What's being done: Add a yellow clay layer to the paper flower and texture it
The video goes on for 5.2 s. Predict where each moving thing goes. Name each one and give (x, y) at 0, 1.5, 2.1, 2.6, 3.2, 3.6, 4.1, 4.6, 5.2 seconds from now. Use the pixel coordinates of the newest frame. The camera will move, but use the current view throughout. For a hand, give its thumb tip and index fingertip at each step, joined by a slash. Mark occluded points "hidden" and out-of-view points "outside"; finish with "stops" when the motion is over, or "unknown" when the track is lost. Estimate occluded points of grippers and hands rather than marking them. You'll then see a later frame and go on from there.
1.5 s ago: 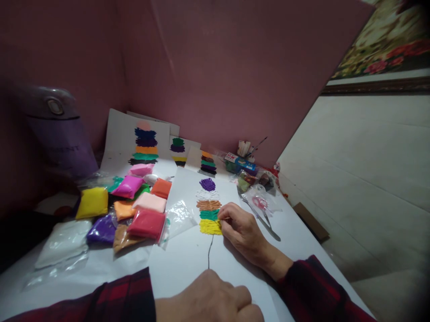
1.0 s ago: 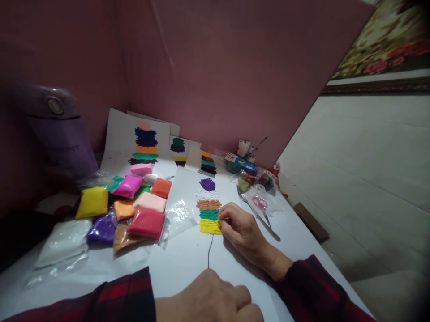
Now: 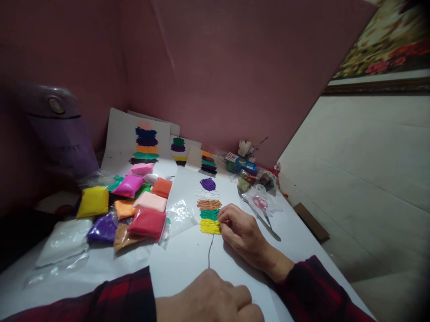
thin wooden toothpick: (219, 223) (219, 229) (221, 232) (217, 233) (219, 234) (221, 232) (218, 233) (217, 234) (224, 232)
right hand: (226, 224)/(222, 228) (227, 231)/(221, 235) (227, 234)/(221, 238) (227, 237)/(221, 242) (228, 235)/(223, 240) (227, 233)/(222, 238) (226, 236)/(221, 242) (227, 238)/(221, 243) (230, 233)/(225, 238)

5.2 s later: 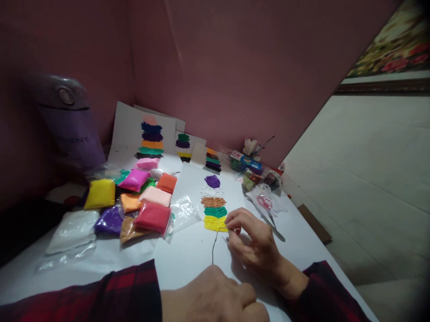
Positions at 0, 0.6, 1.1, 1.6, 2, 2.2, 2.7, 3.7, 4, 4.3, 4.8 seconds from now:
thin wooden toothpick: (230, 230) (250, 197) (250, 200) hidden hidden hidden hidden hidden hidden hidden hidden
clear plastic sculpting tool: hidden hidden hidden (259, 287) (258, 281) (244, 297) (237, 290) (238, 218) (235, 217) (234, 216) (232, 216)
left hand: outside outside outside (276, 319)/(256, 312) (273, 314)/(258, 302) (275, 319)/(256, 296) (253, 277)/(242, 290) (249, 306)/(244, 311) (246, 302)/(244, 308) (246, 303)/(244, 308) (247, 300)/(245, 307)
right hand: (235, 231)/(231, 236) (260, 200)/(254, 199) (256, 205)/(249, 205) (244, 207)/(241, 213) (240, 213)/(236, 216) (250, 205)/(246, 212) (242, 320)/(232, 262) (239, 211)/(236, 219) (236, 210)/(232, 217) (234, 210)/(232, 216) (232, 211)/(229, 218)

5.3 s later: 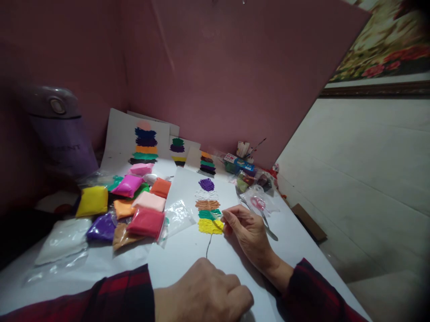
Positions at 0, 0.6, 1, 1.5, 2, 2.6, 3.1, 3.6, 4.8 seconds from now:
clear plastic sculpting tool: (226, 216) (224, 217) (224, 218) (224, 217) (226, 216) (224, 217) (241, 210) (238, 211) (236, 214)
right hand: (225, 212)/(223, 218) (223, 213)/(222, 220) (223, 213)/(222, 221) (224, 213)/(223, 220) (225, 212)/(223, 219) (224, 214)/(223, 222) (238, 203)/(236, 212) (232, 207)/(231, 212) (236, 207)/(230, 219)

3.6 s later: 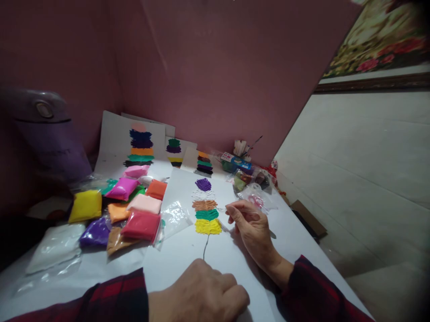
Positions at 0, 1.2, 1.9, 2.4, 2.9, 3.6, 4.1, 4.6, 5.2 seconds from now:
right hand: (228, 207)/(227, 211) (232, 206)/(227, 219) (229, 208)/(225, 220) stops

